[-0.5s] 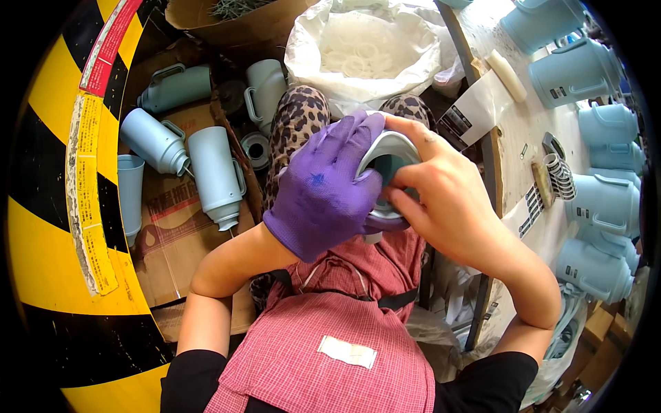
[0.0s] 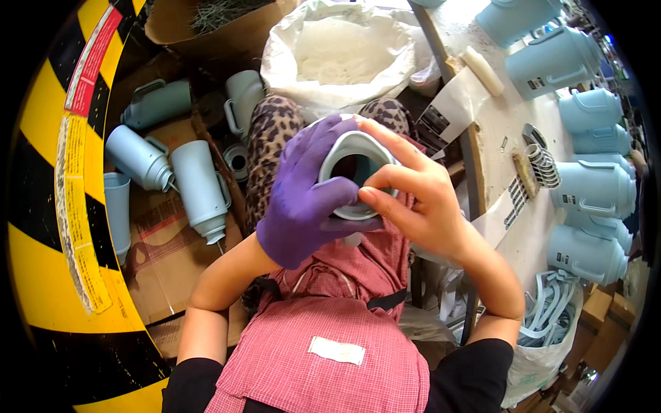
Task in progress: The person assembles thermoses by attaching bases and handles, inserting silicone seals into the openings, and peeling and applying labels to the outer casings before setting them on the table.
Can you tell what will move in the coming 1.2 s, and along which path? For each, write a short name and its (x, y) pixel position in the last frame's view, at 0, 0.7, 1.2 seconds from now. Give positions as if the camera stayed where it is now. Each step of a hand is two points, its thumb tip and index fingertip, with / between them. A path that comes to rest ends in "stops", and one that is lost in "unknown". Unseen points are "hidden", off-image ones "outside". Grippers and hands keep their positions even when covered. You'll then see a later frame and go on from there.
light blue thermos with handle: (357, 181) (335, 179) (335, 179)
roll of labels with trailing strip: (455, 102) (453, 98) (468, 111)
left hand: (367, 211)/(348, 191) (408, 77)/(404, 62) (452, 131)/(444, 137)
right hand: (374, 194)/(378, 183) (481, 80)/(479, 67) (490, 84)/(495, 78)

